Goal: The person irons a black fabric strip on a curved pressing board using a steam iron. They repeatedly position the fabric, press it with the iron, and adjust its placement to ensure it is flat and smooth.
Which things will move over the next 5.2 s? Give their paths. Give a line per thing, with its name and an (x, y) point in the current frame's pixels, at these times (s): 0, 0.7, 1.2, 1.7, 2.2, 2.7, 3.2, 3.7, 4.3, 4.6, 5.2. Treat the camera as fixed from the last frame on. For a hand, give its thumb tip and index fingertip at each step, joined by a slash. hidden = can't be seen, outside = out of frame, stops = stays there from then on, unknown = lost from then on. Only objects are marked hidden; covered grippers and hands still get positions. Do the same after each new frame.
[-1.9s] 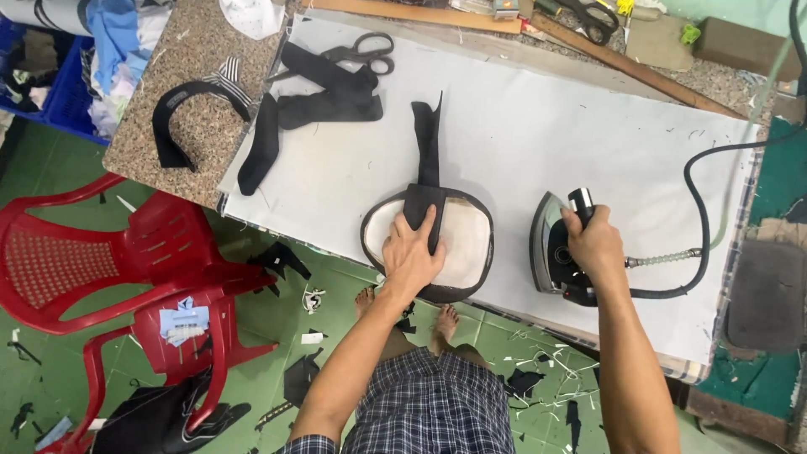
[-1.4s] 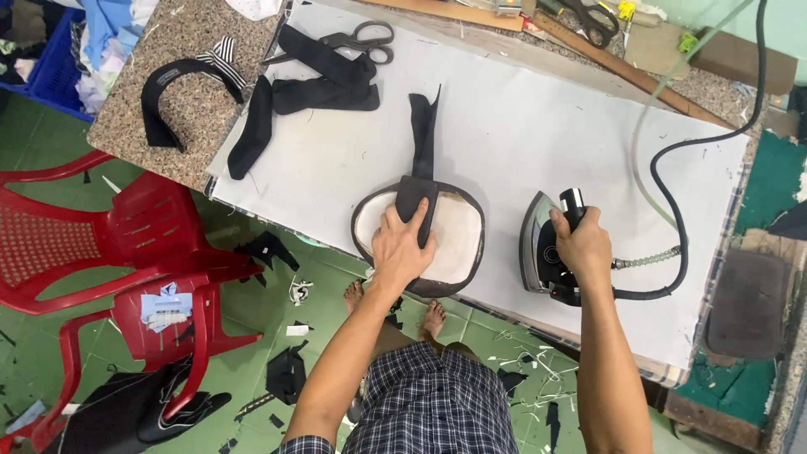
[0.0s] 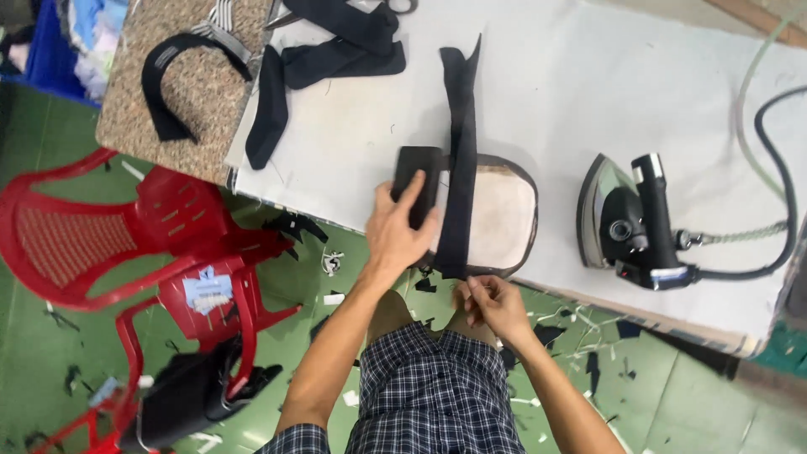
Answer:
black rectangular pressing block: (415, 188) (443, 193) (448, 190) (448, 191) (446, 199) (449, 197) (364, 156) stops
long black fabric strip: (462, 170) (448, 152) (461, 146) (460, 146) (460, 154) (460, 148) (446, 196) (455, 208) stops
left hand: (439, 216)/(425, 173) (457, 225)/(457, 179) (461, 216)/(464, 176) (461, 217)/(462, 177) (459, 226)/(461, 187) (463, 225)/(465, 183) (438, 216)/(434, 195) (446, 279)/(453, 261) (454, 247)/(453, 250) (438, 270)/(473, 198) (442, 267)/(469, 186)
right hand: (472, 279)/(467, 284) (416, 287)/(417, 288) (429, 275)/(425, 276) (435, 269)/(431, 273) (433, 268)/(433, 274) (439, 300)/(454, 290) (601, 283)/(654, 269) (559, 223)/(576, 210) (464, 147)/(477, 154) (469, 147)/(481, 153) (474, 134)/(483, 141)

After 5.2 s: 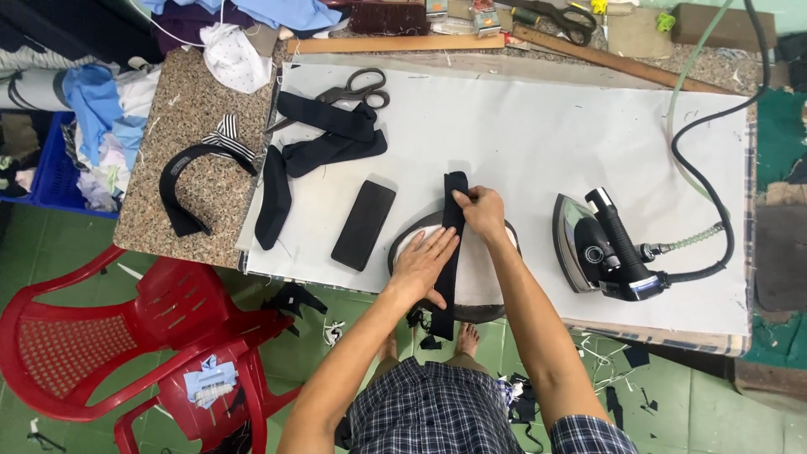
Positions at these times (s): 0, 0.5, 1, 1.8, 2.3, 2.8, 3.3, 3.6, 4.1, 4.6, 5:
black and silver steam iron: (600, 247) (600, 247) (596, 245) (483, 257) (477, 242) (474, 252) (471, 250) (466, 262) stops
left hand: (447, 313)/(459, 236) (446, 316)/(456, 244) (444, 305)/(457, 239) (447, 305)/(442, 226) (445, 308)/(437, 233) (425, 276)/(408, 229) (417, 278)/(402, 231) (414, 281)/(404, 235) (374, 250)/(377, 223) (352, 229)/(356, 214) (351, 230)/(355, 214)
right hand: (455, 192)/(464, 197) (535, 285)/(546, 269) (613, 259)/(629, 232) (474, 214)/(495, 216) (481, 198)/(501, 209) (475, 211)/(495, 223) (470, 211)/(492, 215) (466, 221)/(487, 235) (463, 225)/(488, 238) stops

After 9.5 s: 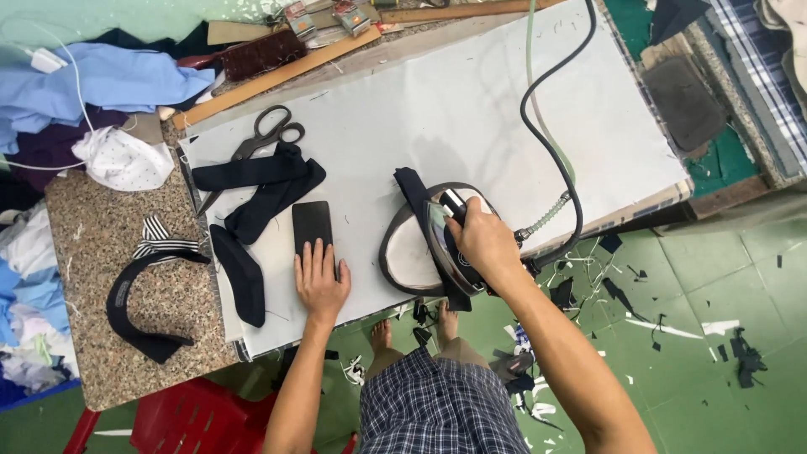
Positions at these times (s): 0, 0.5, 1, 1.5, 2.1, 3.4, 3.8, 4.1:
black and silver steam iron: (464, 243) (461, 231) (467, 267) (461, 243) (547, 172) stops
black rectangular pressing block: (314, 242) (314, 242) (314, 242) (314, 242) (314, 242) (438, 232) (429, 215) (424, 198)
long black fabric strip: (431, 241) (431, 241) (431, 241) (431, 241) (436, 233) (423, 193) stops
left hand: (340, 261)/(332, 247) (341, 254)/(331, 246) (417, 213)/(415, 189) (407, 209)/(396, 182) (464, 260)/(445, 232) (465, 241)/(438, 215) (453, 224)/(426, 201) (448, 205)/(422, 183)
right hand: (448, 223)/(469, 217) (444, 204)/(465, 202) (452, 249)/(476, 250) (452, 229)/(474, 222) (530, 145)/(555, 143) (531, 145)/(547, 130) stops

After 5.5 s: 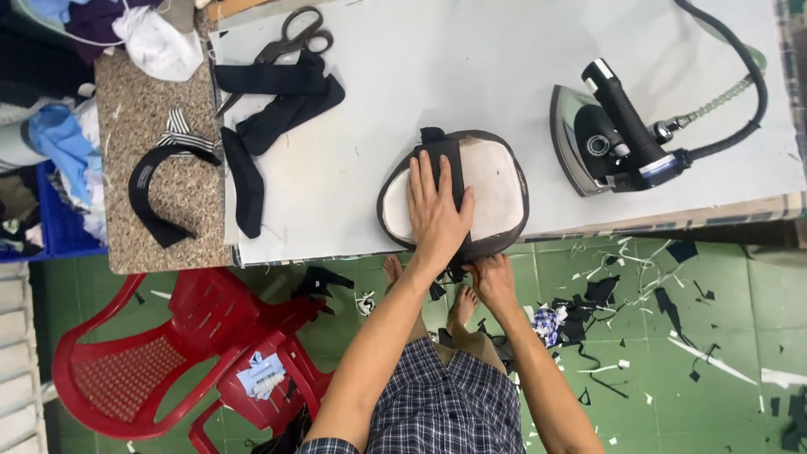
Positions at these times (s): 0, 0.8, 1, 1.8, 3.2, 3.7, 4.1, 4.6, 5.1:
black rectangular pressing block: (441, 182) (438, 182) (437, 184) (438, 162) (405, 91) stops
long black fabric strip: (454, 240) (457, 237) (458, 242) (463, 230) (447, 214) (448, 203) (442, 217) (444, 205) (444, 205)
left hand: (470, 190)/(444, 158) (464, 189)/(441, 158) (464, 190)/(441, 160) (464, 168)/(440, 137) (434, 96)/(418, 61) (466, 260)/(465, 214) (468, 262)/(460, 241) (470, 244)/(461, 225) (475, 233)/(453, 189)
right hand: (468, 265)/(471, 259) (467, 265)/(474, 271) (469, 264)/(475, 270) (479, 268)/(485, 276) (444, 274)/(449, 270) (491, 290)/(498, 280) (489, 187)/(470, 183) (488, 175)/(462, 179) (486, 174)/(461, 181)

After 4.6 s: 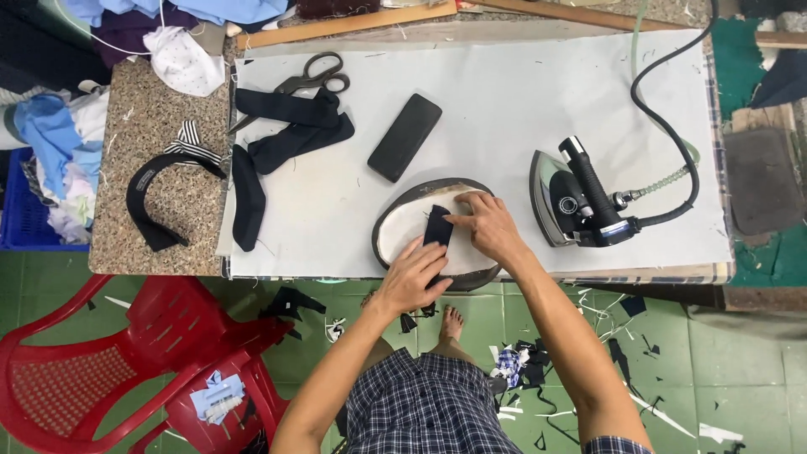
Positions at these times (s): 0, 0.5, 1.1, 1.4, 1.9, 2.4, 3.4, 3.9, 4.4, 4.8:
black and silver steam iron: (574, 199) (574, 199) (574, 199) (570, 199) (533, 235) (441, 239) (427, 244) (435, 242) (440, 239) (438, 252)
long black fabric strip: (435, 242) (435, 243) (440, 245) (440, 242) (427, 249) (410, 280) stops
left hand: (454, 279)/(447, 262) (458, 270)/(443, 229) (460, 266)/(448, 228) (458, 266)/(449, 227) (430, 271)/(440, 216) (405, 215)/(403, 163) (356, 210)/(365, 188) (357, 227)/(335, 193) (351, 236)/(330, 207) (350, 236)/(329, 206)
right hand: (473, 220)/(450, 221) (471, 219)/(449, 223) (568, 235)/(608, 195) (587, 211)/(599, 186) (529, 216)/(550, 193) (451, 210)/(471, 223) (439, 218)/(460, 231) (428, 217)/(453, 217) (432, 211)/(456, 213) (436, 219)/(462, 227)

